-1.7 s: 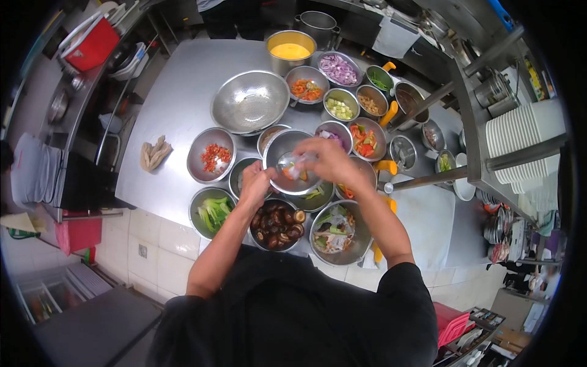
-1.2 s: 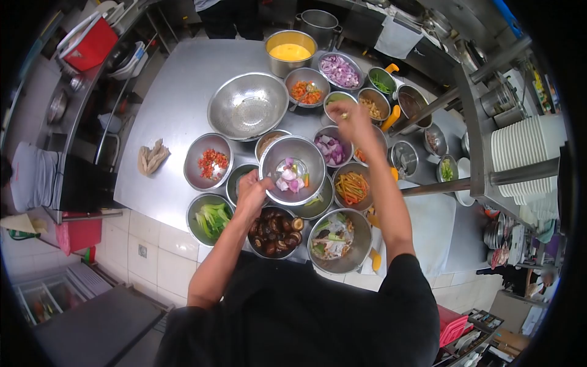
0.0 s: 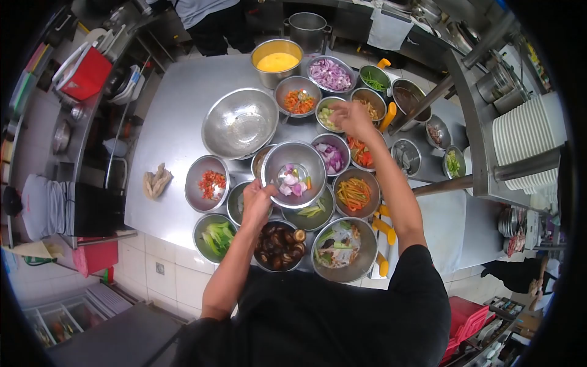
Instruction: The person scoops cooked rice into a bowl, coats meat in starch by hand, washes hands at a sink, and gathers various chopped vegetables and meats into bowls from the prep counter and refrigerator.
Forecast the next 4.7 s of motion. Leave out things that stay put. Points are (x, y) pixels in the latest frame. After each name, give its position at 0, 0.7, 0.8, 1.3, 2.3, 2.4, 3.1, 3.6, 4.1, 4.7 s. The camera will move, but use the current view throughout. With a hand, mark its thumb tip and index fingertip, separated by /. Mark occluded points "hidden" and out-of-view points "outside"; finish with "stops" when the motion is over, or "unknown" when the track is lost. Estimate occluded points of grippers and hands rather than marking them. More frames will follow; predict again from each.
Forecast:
steel mixing bowl for vegetables: (293, 174) (290, 185) (288, 187) (281, 190) (132, 249) (133, 249) (154, 220) (152, 216) stops
steel bowl of chopped red chili: (207, 183) (207, 183) (207, 183) (207, 183) (153, 209) (153, 212) (126, 210) stops
handful of red onion pieces: (292, 182) (288, 193) (286, 193) (278, 197) (137, 253) (138, 253) (156, 225) (155, 222) stops
left hand: (276, 191)/(276, 181) (269, 203)/(271, 192) (270, 205)/(271, 194) (263, 206)/(263, 203) (133, 270)/(131, 263) (133, 270)/(132, 263) (149, 239)/(147, 235) (146, 235)/(145, 230) stops
right hand: (332, 123)/(327, 112) (362, 106)/(362, 103) (362, 106)/(363, 104) (304, 145)/(300, 135) (177, 180)/(183, 174) (180, 181)/(183, 176) (220, 191)/(217, 188) (215, 195)/(212, 187) (218, 194)/(216, 190) (208, 192)/(206, 186)

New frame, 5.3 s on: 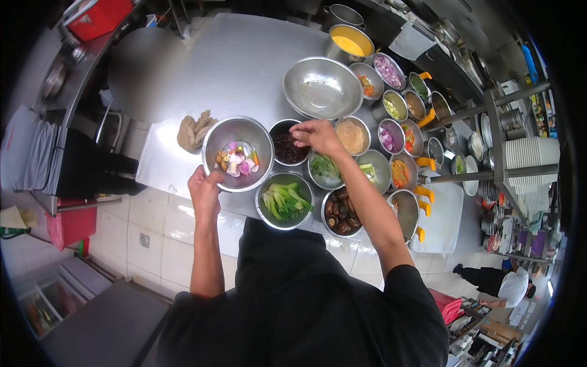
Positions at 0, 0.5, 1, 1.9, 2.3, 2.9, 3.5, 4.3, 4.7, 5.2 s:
steel mixing bowl for vegetables: (238, 154) (273, 154) (400, 230) (421, 326) (427, 334) (412, 366) outside outside outside outside
glass refrigerator door: (50, 303) (50, 303) (50, 303) outside outside outside outside hidden hidden hidden
handful of red onion pieces: (238, 162) (271, 162) (393, 231) hidden hidden hidden hidden hidden hidden hidden
left hand: (220, 174)/(218, 169) (252, 171)/(252, 158) (378, 232)/(386, 220) (427, 317)/(427, 317) (437, 326)/(435, 326) (420, 358)/(417, 361) outside outside outside outside
right hand: (295, 132)/(291, 130) (293, 145)/(287, 138) (440, 254)/(441, 253) outside outside outside unknown

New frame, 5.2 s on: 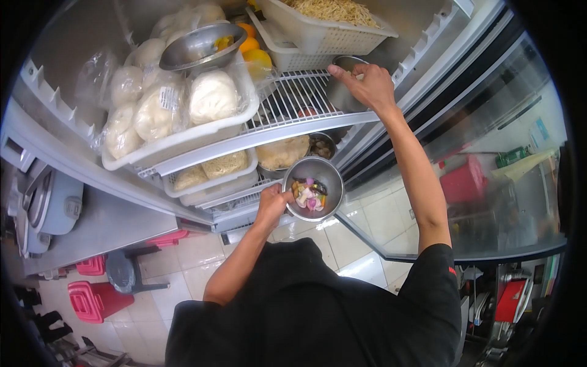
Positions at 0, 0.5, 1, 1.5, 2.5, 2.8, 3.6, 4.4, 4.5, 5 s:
steel mixing bowl for vegetables: (313, 188) (313, 185) (320, 192) (350, 205) (293, 278) outside outside outside outside outside
handful of pale yellow chunks: hidden (344, 70) (326, 172) (370, 196) (295, 280) outside outside outside outside outside
left hand: (292, 199)/(294, 193) (294, 193)/(294, 191) (300, 199)/(301, 196) (330, 211)/(330, 208) (284, 299)/(280, 294) outside outside unknown
right hand: (330, 73)/(358, 85) (343, 56)/(360, 73) (341, 141)/(335, 163) (397, 176)/(362, 183) (409, 231)/(399, 230) (329, 253)/(324, 252) outside/(186, 364) outside outside outside

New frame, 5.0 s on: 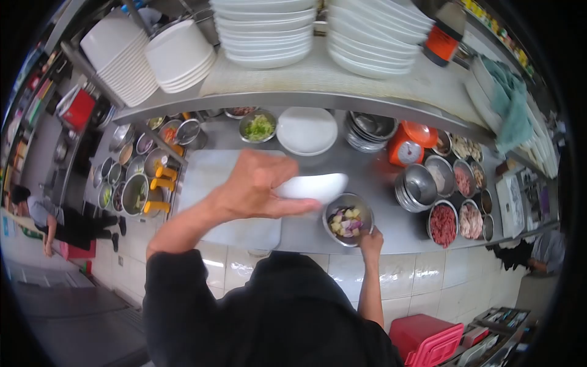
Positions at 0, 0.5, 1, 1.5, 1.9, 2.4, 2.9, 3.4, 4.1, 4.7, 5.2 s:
steel mixing bowl for vegetables: (349, 219) (234, 162) (202, 161) (202, 161) (202, 161) (202, 161) hidden hidden hidden hidden hidden
white serving dish: (312, 188) (199, 161) (196, 169) hidden hidden hidden hidden hidden hidden hidden hidden
steel mixing bowl for meat and seafood: (419, 184) (419, 184) (419, 184) (419, 184) (417, 171) (433, 198) (466, 196) (476, 212) (485, 219) (488, 212) (485, 210)
handful of pale yellow chunks: (346, 221) (230, 162) (207, 156) hidden hidden hidden hidden hidden hidden hidden hidden
handful of raw shrimp: hidden hidden hidden hidden hidden hidden hidden (492, 225) (499, 219) (504, 214) (489, 210)
left hand: (307, 204)/(281, 184) (198, 185)/(203, 180) (215, 196)/(213, 196) (414, 177)/(402, 170) (408, 156)/(406, 155) (424, 199)/(422, 194) (461, 200)/(462, 193) (477, 222)/(474, 215) (485, 231)/(483, 223) (486, 220)/(487, 219) (484, 218)/(484, 214)
right hand: (364, 229)/(364, 225) (247, 158)/(259, 155) (243, 171)/(248, 167) (409, 295)/(408, 295) (458, 309)/(457, 309) (496, 223)/(495, 219) (484, 233)/(482, 232) (494, 222)/(492, 223) (483, 233)/(481, 232) (507, 211)/(504, 214) (500, 198)/(498, 195)

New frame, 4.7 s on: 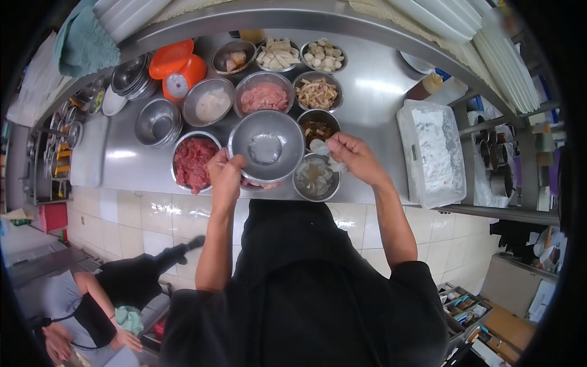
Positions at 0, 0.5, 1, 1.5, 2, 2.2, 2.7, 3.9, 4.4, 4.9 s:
steel mixing bowl for meat and seafood: (266, 146) (266, 142) (247, 135) (228, 131) (246, 124) (257, 120) (261, 126) (257, 128) (255, 127) (263, 121)
handful of raw shrimp: (323, 151) (268, 142) (247, 137) (230, 132) (245, 127) (256, 123) (257, 123) (253, 127) (251, 127) (259, 119)
left hand: (242, 160)/(243, 157) (242, 155)/(245, 148) (223, 154)/(223, 148) (208, 150)/(208, 139) (223, 140)/(225, 134) (235, 132)/(237, 128) (238, 141)/(237, 137) (236, 145)/(234, 144) (234, 145)/(232, 142) (241, 135)/(241, 131)
right hand: (329, 146)/(329, 153) (319, 121)/(316, 114) (316, 138)/(310, 131) (314, 139)/(302, 131) (309, 138)/(308, 130) (300, 115)/(299, 106) (312, 60)/(315, 45) (320, 62)/(320, 54) (325, 55)/(326, 52) (305, 60)/(305, 56)

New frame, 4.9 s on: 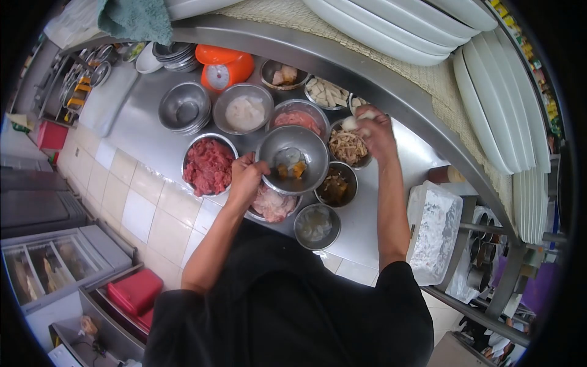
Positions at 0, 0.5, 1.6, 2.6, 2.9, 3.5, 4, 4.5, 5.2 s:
steel mixing bowl for meat and seafood: (292, 160) (296, 163) (278, 160) (291, 161) (276, 160) (216, 159) (215, 150) stops
handful of brown food pieces: (293, 170) (295, 175) (280, 171) hidden hidden hidden hidden hidden hidden
handful of white fish balls: (356, 123) (306, 150) (276, 161) hidden hidden hidden hidden hidden hidden
handful of pale meat strips: hidden hidden (345, 142) (290, 172) (277, 162) (217, 159) (215, 151) stops
left hand: (266, 166)/(267, 163) (271, 170)/(273, 166) (252, 173)/(255, 166) (267, 169)/(268, 164) (250, 171)/(251, 165) (198, 176)/(198, 167) (195, 168)/(197, 160) (196, 172)/(199, 160) (199, 171)/(199, 166)
right hand: (357, 118)/(358, 113) (315, 148)/(308, 130) (349, 147)/(349, 133) (302, 178)/(294, 154) (319, 115)/(319, 107) (330, 83)/(332, 70) (341, 69)/(345, 63) (349, 74)/(343, 74) (323, 102)/(342, 93)

